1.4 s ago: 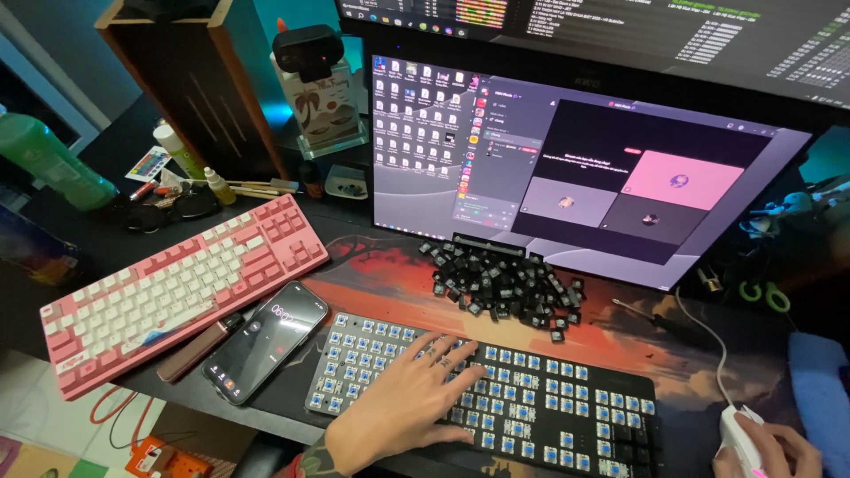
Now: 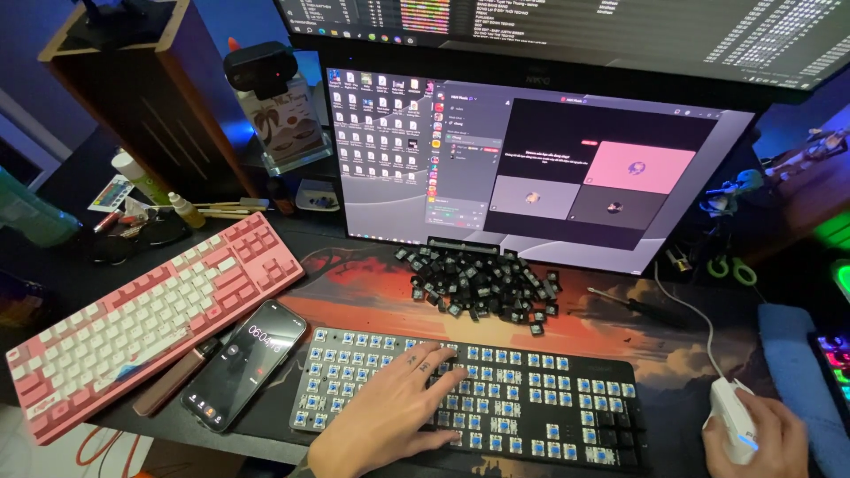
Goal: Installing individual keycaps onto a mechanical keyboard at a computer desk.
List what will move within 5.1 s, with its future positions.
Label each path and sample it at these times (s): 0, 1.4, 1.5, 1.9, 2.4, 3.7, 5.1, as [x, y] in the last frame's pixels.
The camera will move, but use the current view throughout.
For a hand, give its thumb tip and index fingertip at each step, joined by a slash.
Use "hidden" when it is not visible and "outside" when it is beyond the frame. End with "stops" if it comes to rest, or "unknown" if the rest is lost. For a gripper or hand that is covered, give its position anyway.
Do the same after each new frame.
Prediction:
right hand: [711, 420]/[739, 393] [721, 418]/[740, 391] [720, 421]/[741, 392] [723, 422]/[746, 391] [724, 427]/[744, 391] [721, 427]/[739, 391] [709, 428]/[713, 388]

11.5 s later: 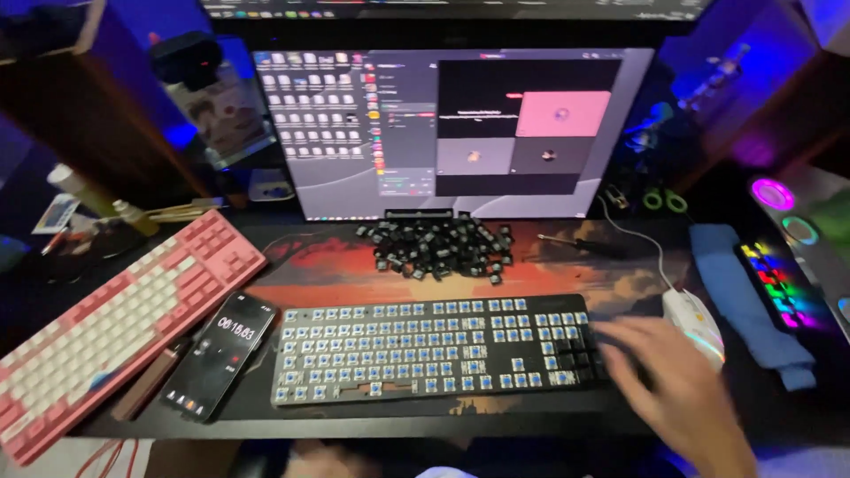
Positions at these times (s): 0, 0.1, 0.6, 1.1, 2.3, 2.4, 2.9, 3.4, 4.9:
white wired mouse: [693, 325] [693, 325] [693, 325] [693, 325] [693, 325] [693, 325] [693, 325] [685, 330] [669, 337]
left hand: [419, 454]/[415, 450] [446, 434]/[453, 416] [519, 415]/[532, 370] [521, 411]/[531, 370] [520, 416]/[532, 371] [519, 414]/[532, 371] [517, 416]/[530, 371] [542, 410]/[541, 365] [566, 341]/[583, 328]
right hand: [621, 359]/[618, 339] [587, 362]/[577, 334] [569, 376]/[567, 343] [566, 351]/[572, 337] [565, 353]/[575, 342] [565, 351]/[577, 340] [577, 280]/[585, 273] [680, 332]/[695, 298] [661, 350]/[658, 314]

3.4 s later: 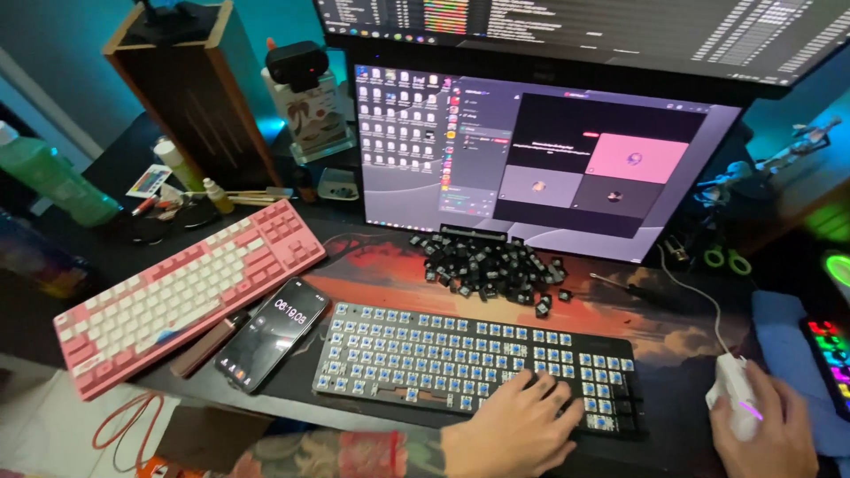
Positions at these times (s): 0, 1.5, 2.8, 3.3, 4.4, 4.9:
white wired mouse: [737, 396] [718, 400] [717, 398] [718, 397] [718, 400] [726, 396]
left hand: [574, 447]/[578, 401] [604, 383]/[623, 373] [612, 384]/[619, 369] [331, 375]/[345, 368] [635, 394]/[633, 373] [644, 409]/[629, 383]
right hand: [728, 398]/[750, 364] [705, 412]/[706, 374] [709, 407]/[709, 372] [707, 410]/[708, 373] [708, 413]/[710, 374] [714, 399]/[727, 368]

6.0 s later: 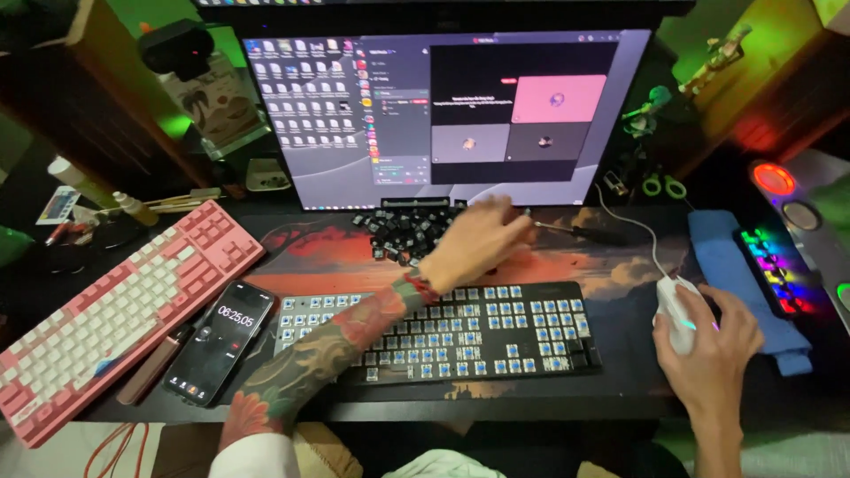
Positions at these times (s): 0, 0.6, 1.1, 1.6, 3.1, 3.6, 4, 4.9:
left hand: [528, 248]/[525, 227] [535, 431]/[555, 370] [562, 423]/[571, 369] [564, 414]/[564, 366] [557, 418]/[567, 370] [564, 422]/[570, 371] [562, 418]/[570, 373] [555, 418]/[576, 368]
right hand: [664, 321]/[678, 294] [579, 372]/[575, 339] [590, 381]/[592, 355] [605, 377]/[594, 347] [586, 357]/[587, 339] [586, 359]/[592, 349] [569, 317]/[572, 296] [601, 373]/[597, 351]

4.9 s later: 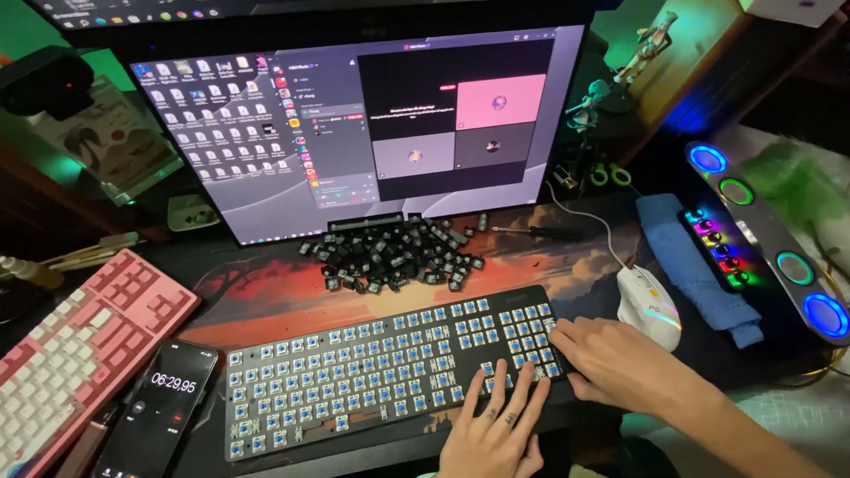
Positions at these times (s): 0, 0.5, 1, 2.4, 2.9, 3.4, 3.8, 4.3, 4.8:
black keyboard with exposed blue switches: [394, 372] [394, 372] [394, 372] [394, 372] [394, 372] [394, 372] [394, 372] [420, 368] [458, 356]
left hand: [536, 431]/[549, 377] [540, 436]/[550, 379] [539, 435]/[551, 379] [542, 434]/[554, 379] [536, 433]/[549, 377] [540, 434]/[554, 377] [483, 417]/[484, 338] [411, 432]/[408, 313] [458, 414]/[449, 310]
right hand: [573, 373]/[567, 351] [570, 368]/[562, 354] [579, 371]/[566, 355] [586, 368]/[573, 355] [564, 349]/[562, 334] [682, 291]/[686, 275] [692, 342]/[691, 315] [528, 265]/[518, 242] [571, 250]/[567, 226]

